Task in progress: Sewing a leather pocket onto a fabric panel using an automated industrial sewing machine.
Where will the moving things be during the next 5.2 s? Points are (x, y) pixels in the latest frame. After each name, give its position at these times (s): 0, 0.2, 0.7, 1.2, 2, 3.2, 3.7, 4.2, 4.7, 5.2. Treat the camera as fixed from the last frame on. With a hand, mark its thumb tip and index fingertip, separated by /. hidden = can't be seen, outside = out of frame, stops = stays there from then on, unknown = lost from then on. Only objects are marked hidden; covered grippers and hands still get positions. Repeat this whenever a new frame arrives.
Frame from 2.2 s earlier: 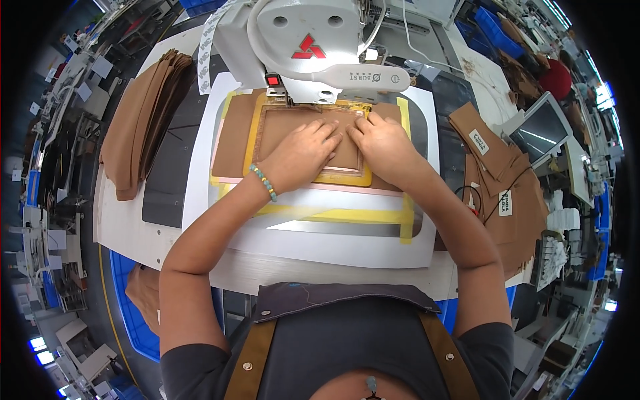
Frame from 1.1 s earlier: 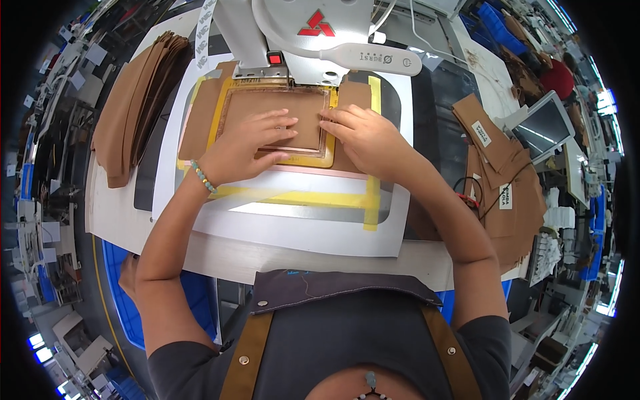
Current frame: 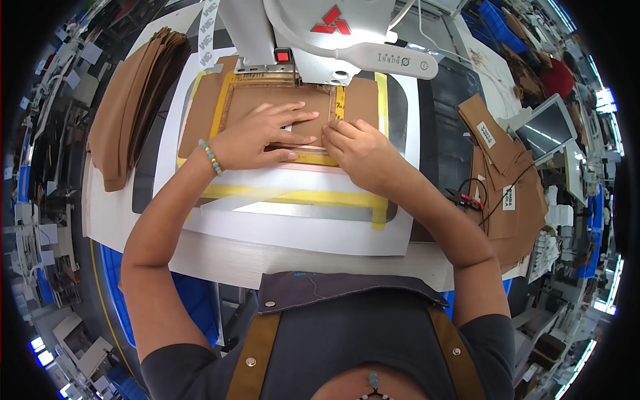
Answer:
brown fabric panel with labelled pocket: (282, 116) (283, 112) (282, 98) (287, 89) (287, 86) (367, 89) (258, 86) (198, 187) (197, 193) (144, 235)
left hand: (293, 158)/(313, 145) (296, 151)/(314, 140) (296, 131)/(318, 120) (303, 114)/(320, 101) (204, 86)/(204, 70) (289, 85)/(282, 74) (182, 95)/(178, 107) (136, 251)/(130, 245) (135, 234)/(134, 238) (110, 295)/(103, 287)
right hand: (343, 156)/(330, 140) (339, 154)/(324, 139) (342, 142)/(330, 129) (361, 130)/(346, 115) (359, 129)/(355, 119) (431, 117)/(430, 116) (435, 112)/(434, 108) (443, 107)/(440, 103) (443, 105)/(438, 100) (440, 103)/(436, 98)

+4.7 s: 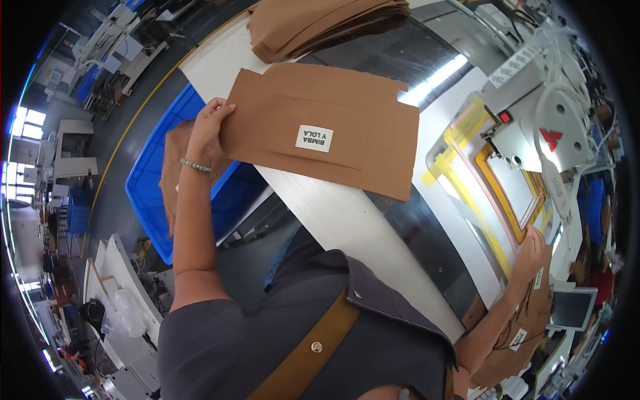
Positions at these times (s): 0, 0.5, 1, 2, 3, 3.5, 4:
brown fabric panel with labelled pocket: (320, 128) (238, 116) (207, 144) hidden hidden hidden hidden
translucent white strip: hidden hidden hidden (454, 207) (470, 202) (463, 222) (468, 228)
left hand: (236, 107)/(230, 110) (155, 132)/(157, 120) (180, 151)/(159, 148) (445, 207)/(448, 190) (456, 196)/(462, 186) (449, 192)/(448, 191) (451, 193)/(449, 192)
right hand: (531, 233)/(530, 227) (530, 229)/(529, 224) (529, 229)/(528, 224) (463, 225)/(472, 224) (495, 216)/(491, 217) unknown

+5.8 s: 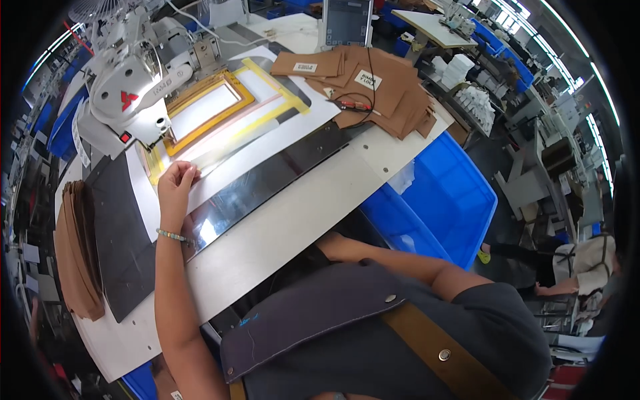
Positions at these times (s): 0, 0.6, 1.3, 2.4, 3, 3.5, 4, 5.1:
right hand: (304, 250)/(298, 233) (337, 244)/(339, 216) (326, 237)/(325, 213) (338, 249)/(323, 237) (340, 251)/(321, 237) (339, 253)/(318, 239) (339, 253)/(320, 237) (328, 253)/(319, 239)

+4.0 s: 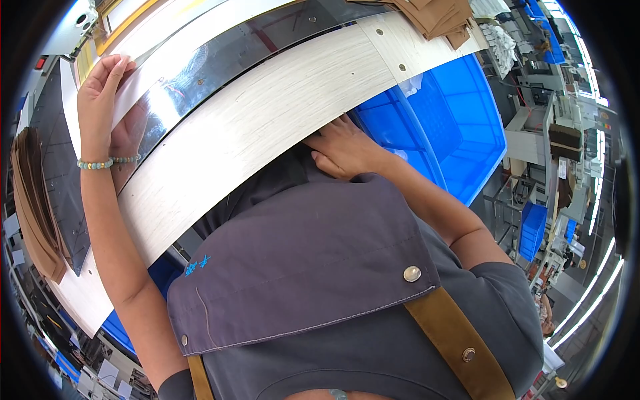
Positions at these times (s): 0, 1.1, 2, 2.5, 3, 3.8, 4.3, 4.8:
translucent white strip: hidden (166, 32) (214, 1) outside outside hidden hidden hidden
right hand: (319, 161)/(297, 136) (305, 159)/(295, 138) outside/(168, 1) (147, 18)/(147, 22) outside outside (148, 18)/(134, 36) outside

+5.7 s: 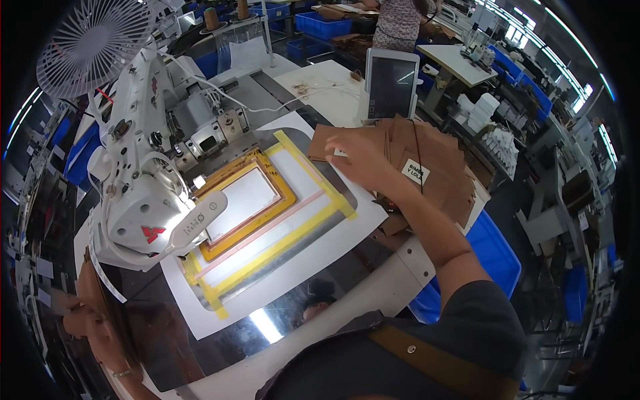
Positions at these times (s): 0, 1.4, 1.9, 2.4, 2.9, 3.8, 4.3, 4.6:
plain brown fabric panel: (92, 300) (202, 242) (244, 199) (243, 200) (240, 206) (244, 206) (241, 214) (241, 214)
brown leather pocket with white label: (342, 145) (342, 145) (342, 145) (342, 145) (342, 145) (342, 145) (338, 140) (260, 174)
left hand: (99, 317)/(92, 309) (165, 297)/(161, 287) (198, 274)/(198, 260) (209, 285)/(194, 263) (204, 283)/(183, 262) (218, 292)/(205, 270) outside outside
right hand: (331, 160)/(329, 149) (274, 233)/(278, 232) (331, 192)/(321, 187) (323, 210)/(316, 183) (325, 209)/(314, 183) (335, 178)/(329, 160) (337, 134)/(341, 130) (249, 167)/(243, 166)

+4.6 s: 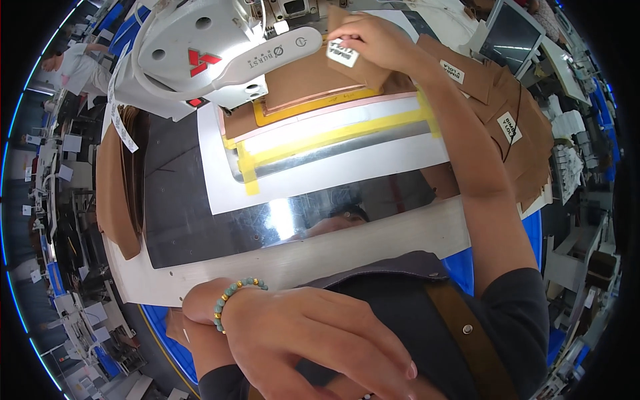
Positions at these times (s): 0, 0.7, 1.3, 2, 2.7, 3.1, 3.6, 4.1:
plain brown fabric panel: (310, 80) (310, 80) (310, 80) (310, 80) (315, 69) (318, 69) (319, 91) (322, 110)
brown leather pocket with white label: (348, 52) (313, 72) (304, 80) (308, 79) (309, 70) (310, 69) (307, 91) (314, 112)
left hand: outside (234, 113)/(232, 102) (244, 101)/(250, 85) (248, 102)/(246, 88) (247, 101)/(245, 82) (244, 101)/(245, 83) (226, 111)/(229, 96) (218, 124)/(222, 119)
right hand: (338, 41)/(330, 38) (312, 61)/(300, 63) (306, 71)/(291, 72) (289, 102)/(270, 108) (285, 98)/(270, 106) (287, 98)/(271, 105) (288, 93)/(269, 93) (293, 116)/(275, 115)

